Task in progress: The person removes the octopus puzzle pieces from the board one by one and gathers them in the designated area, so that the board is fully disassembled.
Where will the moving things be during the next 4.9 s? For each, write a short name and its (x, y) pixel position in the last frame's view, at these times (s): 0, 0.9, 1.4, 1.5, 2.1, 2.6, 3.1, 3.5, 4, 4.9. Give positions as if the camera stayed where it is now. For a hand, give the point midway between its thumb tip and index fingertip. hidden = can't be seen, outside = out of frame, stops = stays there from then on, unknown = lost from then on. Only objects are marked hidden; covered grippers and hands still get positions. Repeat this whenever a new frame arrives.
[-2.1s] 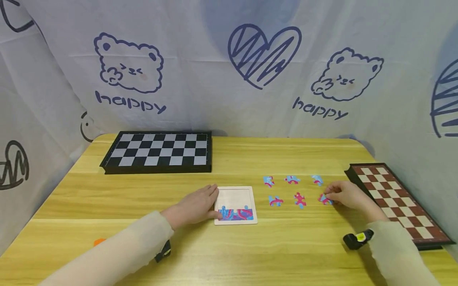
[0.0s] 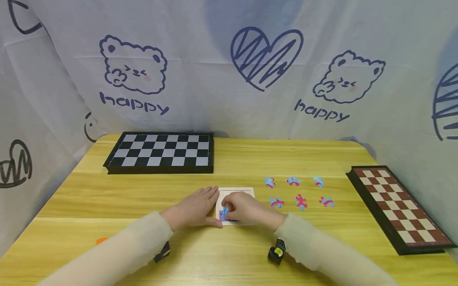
blue and purple corner puzzle piece: (224, 214) (225, 213) (229, 211) (234, 209) (275, 220) (282, 228) stops
right hand: (223, 208) (224, 206) (230, 201) (235, 200) (271, 212) (278, 218) (278, 219) (259, 210) (239, 208) (239, 211)

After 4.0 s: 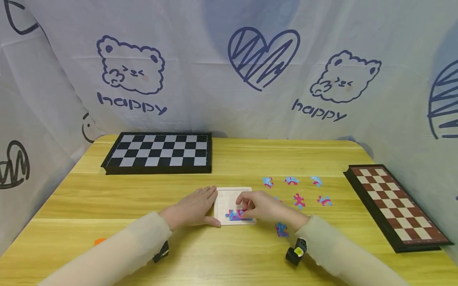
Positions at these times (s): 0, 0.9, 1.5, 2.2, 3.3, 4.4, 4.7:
blue, pink and purple edge puzzle piece: (235, 215) (234, 215) (236, 214) (264, 207) (310, 230) stops
right hand: (237, 208) (237, 210) (238, 208) (266, 201) (305, 219) (272, 205) (255, 205)

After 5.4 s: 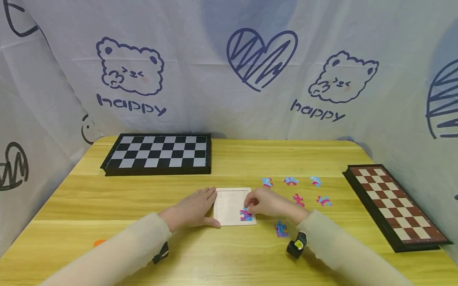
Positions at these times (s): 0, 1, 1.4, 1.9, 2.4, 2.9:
pink, purple and blue corner puzzle piece: (246, 215) (246, 213) (272, 204) (316, 212) (333, 222) (337, 226)
right hand: (244, 206) (246, 202) (270, 194) (309, 200) (323, 211) (327, 214)

